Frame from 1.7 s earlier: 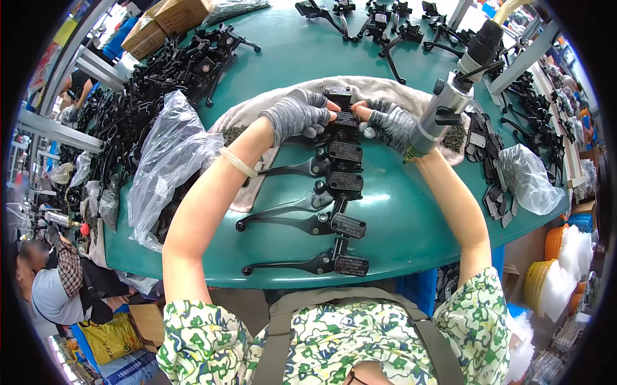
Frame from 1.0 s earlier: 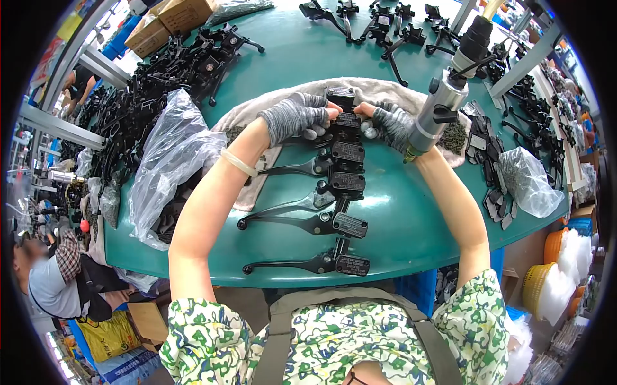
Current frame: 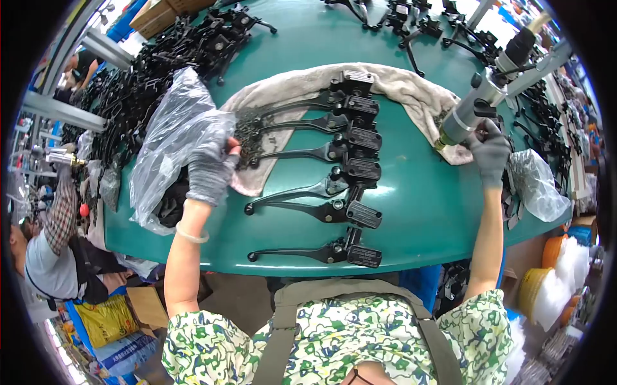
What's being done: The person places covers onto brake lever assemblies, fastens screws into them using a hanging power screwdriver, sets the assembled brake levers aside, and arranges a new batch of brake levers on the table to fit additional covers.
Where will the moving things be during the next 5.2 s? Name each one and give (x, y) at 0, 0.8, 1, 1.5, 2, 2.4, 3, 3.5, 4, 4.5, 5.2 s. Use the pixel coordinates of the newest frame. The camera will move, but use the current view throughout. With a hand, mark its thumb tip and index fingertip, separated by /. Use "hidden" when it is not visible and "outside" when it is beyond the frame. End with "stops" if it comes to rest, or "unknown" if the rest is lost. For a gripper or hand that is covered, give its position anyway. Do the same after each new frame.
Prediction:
left hand: (236, 149)/(234, 144) (351, 132)/(352, 133) (352, 134)/(352, 131) (358, 136)/(359, 128) (242, 152)/(242, 145) (238, 143)/(237, 142) (356, 166)/(355, 168) (358, 165)/(354, 164) (341, 163)/(341, 159) (244, 143)/(240, 140) (339, 189)/(342, 184)
right hand: (470, 129)/(473, 124) (392, 146)/(383, 132) (390, 149)/(382, 137) (384, 154)/(383, 137) (447, 141)/(454, 133) (456, 136)/(459, 132) (379, 158)/(380, 166) (378, 157)/(379, 162) (400, 158)/(396, 157) (449, 129)/(451, 123) (380, 214)/(377, 214)

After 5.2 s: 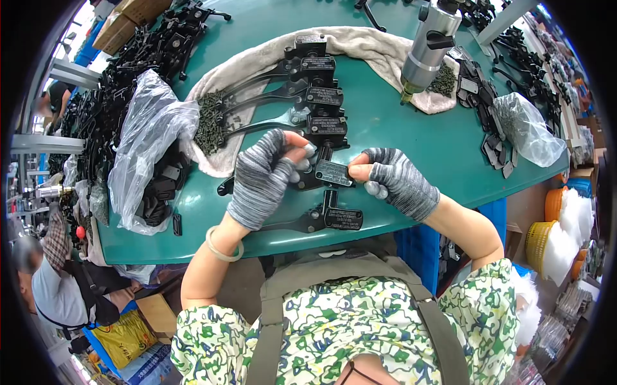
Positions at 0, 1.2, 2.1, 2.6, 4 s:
left hand: (302, 151)/(305, 145) (267, 169)/(260, 157) (207, 150)/(204, 150) (218, 159)/(217, 158) (329, 228)/(332, 225)
right hand: (351, 171)/(350, 172) (406, 129)/(392, 131) (430, 86)/(431, 81) (379, 224)/(361, 212) (357, 230)/(357, 211)

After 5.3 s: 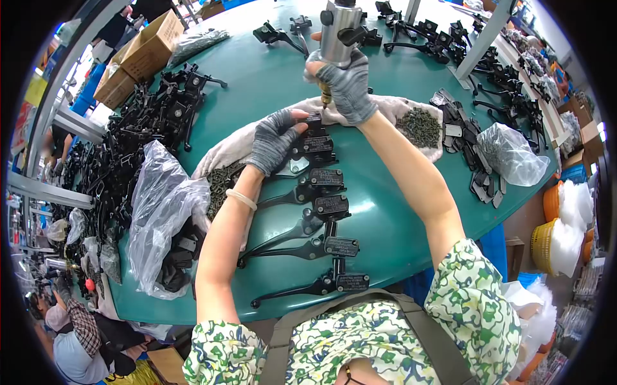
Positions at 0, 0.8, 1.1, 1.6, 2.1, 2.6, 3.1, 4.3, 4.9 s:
hanging silver power screwdriver: (339, 37) (323, 41) (324, 43) (330, 45) (321, 42) (301, 50) (312, 54) (346, 68) (321, 74)
left hand: (304, 128)/(306, 117) (305, 130)/(307, 119) (306, 131)/(308, 120) (308, 132)/(309, 119) (310, 131)/(311, 118) (312, 131)/(312, 120) (313, 132)/(313, 120) (326, 160)/(324, 147) (330, 162)/(327, 147)
right hand: (306, 64)/(312, 41) (297, 69)/(298, 58) (299, 71)/(300, 58) (303, 74)/(303, 60) (293, 72)/(293, 59) (279, 83)/(278, 68) (288, 89)/(286, 72) (325, 108)/(322, 91) (299, 115)/(295, 99)

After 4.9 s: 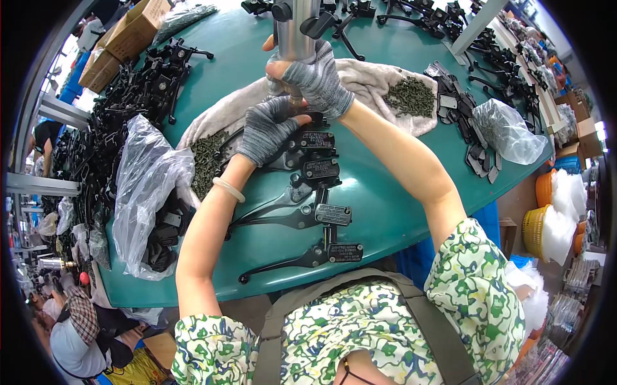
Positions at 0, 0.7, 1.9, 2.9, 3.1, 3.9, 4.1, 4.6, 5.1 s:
hanging silver power screwdriver: (297, 31) (329, 42) (324, 66) (314, 63) (309, 62) (363, 88) (365, 92) (353, 95) (328, 107)
left hand: (307, 121)/(305, 107) (304, 119)/(299, 107) (312, 152)/(312, 135) (315, 151)/(314, 134) (315, 150)/(313, 133) (317, 178)/(314, 162) (317, 178)/(313, 163) (316, 177)/(312, 162) (317, 176)/(307, 160)
right hand: (268, 69)/(267, 54) (293, 84)/(290, 58) (284, 117)/(280, 88) (284, 109)/(276, 84) (282, 110)/(280, 95) (321, 130)/(314, 90) (323, 135)/(315, 99) (316, 136)/(311, 108) (288, 153)/(280, 117)

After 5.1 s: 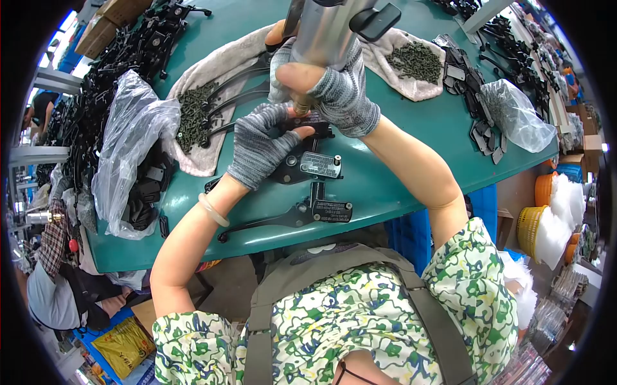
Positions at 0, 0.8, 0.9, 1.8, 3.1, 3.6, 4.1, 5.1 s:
hanging silver power screwdriver: (328, 33) (356, 50) (399, 74) (389, 90) (341, 95) (441, 170) (441, 159) (390, 172)
left hand: (310, 133)/(301, 115) (304, 139)/(300, 118) (310, 176)/(311, 153) (314, 173)/(314, 155) (316, 171)/(307, 151) (322, 221)/(323, 207) (322, 219)/(324, 206) (326, 214)/(315, 195)
right hand: (277, 77)/(272, 44) (295, 104)/(291, 55) (321, 132)/(313, 69) (319, 141)/(322, 101) (287, 166)/(278, 116) (338, 214)/(339, 141) (343, 210)/(340, 139) (301, 237)/(282, 169)

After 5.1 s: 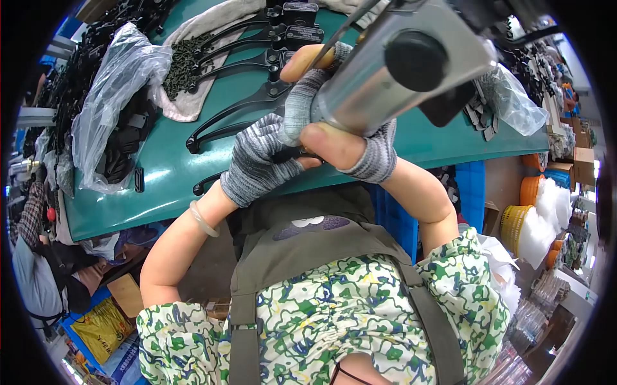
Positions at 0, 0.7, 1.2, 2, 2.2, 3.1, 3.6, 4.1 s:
hanging silver power screwdriver: (400, 69) (384, 63) (429, 5) outside stops
bunch of black brake lever assemblies: (284, 25) (284, 25) (284, 25) (337, 12) (421, 21) (534, 98) (563, 117) hidden
bunch of black brake lever assemblies: (270, 102) (270, 102) (270, 102) (346, 124) (344, 125) (476, 159) (524, 130) (579, 130)
left hand: (316, 162)/(306, 139) (314, 159)/(304, 137) (271, 166)/(272, 76) (274, 153)/(267, 98) (267, 189)/(267, 140) (406, 213)/(386, 195) (467, 176)/(454, 156) (531, 188)/(548, 165)
right hand: (293, 146)/(279, 71) (293, 150)/(281, 101) (389, 36)/(399, 15) (266, 16)/outside outside (517, 78)/(514, 71) (534, 149)/(539, 146) (555, 120)/(551, 116)

